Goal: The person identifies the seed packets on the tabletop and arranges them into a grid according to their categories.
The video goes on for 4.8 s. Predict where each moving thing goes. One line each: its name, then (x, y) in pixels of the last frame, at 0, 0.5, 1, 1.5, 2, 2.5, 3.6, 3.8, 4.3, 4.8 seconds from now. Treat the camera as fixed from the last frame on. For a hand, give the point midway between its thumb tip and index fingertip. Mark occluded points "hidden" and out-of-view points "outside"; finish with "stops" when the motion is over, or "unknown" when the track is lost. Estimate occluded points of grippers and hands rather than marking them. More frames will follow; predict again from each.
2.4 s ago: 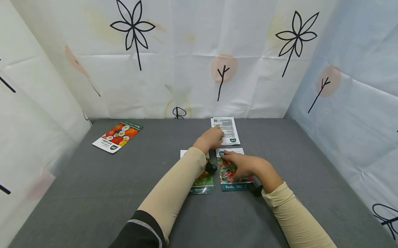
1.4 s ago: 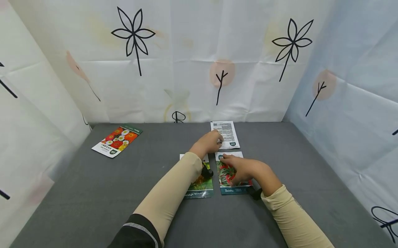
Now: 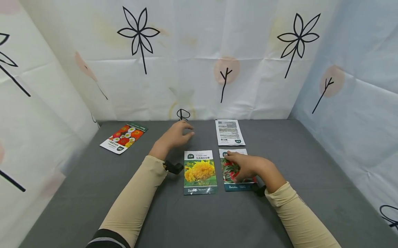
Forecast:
left hand: (193, 132) (160, 129) (132, 130) (120, 138) (121, 142) (121, 143) stops

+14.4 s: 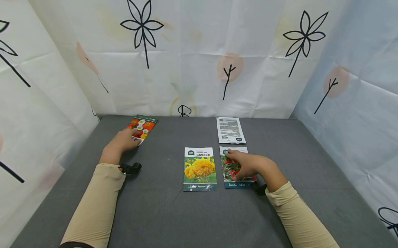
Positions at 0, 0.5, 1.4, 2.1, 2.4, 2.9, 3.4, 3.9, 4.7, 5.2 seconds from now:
red and orange flower seed packet: (141, 130) (141, 130) (143, 130) (145, 130) (146, 130) (148, 130) (150, 131) stops
left hand: (138, 137) (140, 137) (141, 137) (144, 137) (145, 138) (148, 138) (149, 138) (150, 138) (152, 138) (154, 139)

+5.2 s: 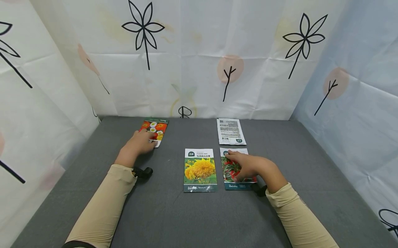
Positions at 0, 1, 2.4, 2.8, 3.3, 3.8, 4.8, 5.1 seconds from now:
red and orange flower seed packet: (152, 133) (154, 133) (156, 133) (157, 133) (158, 132) (158, 132) (161, 132) (163, 132)
left hand: (154, 139) (156, 140) (158, 140) (159, 140) (160, 140) (161, 140) (165, 139) (168, 138)

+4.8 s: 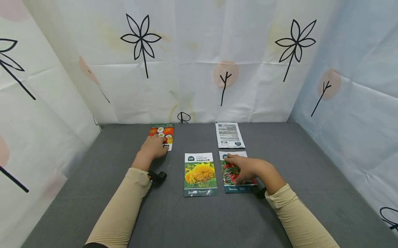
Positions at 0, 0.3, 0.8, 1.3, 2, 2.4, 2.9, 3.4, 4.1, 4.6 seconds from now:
red and orange flower seed packet: (160, 137) (163, 137) (165, 137) (168, 136) (172, 136) (175, 136) (176, 136) (178, 136) stops
left hand: (165, 144) (168, 143) (170, 143) (173, 142) (177, 142) (179, 142) (181, 142) (183, 142) stops

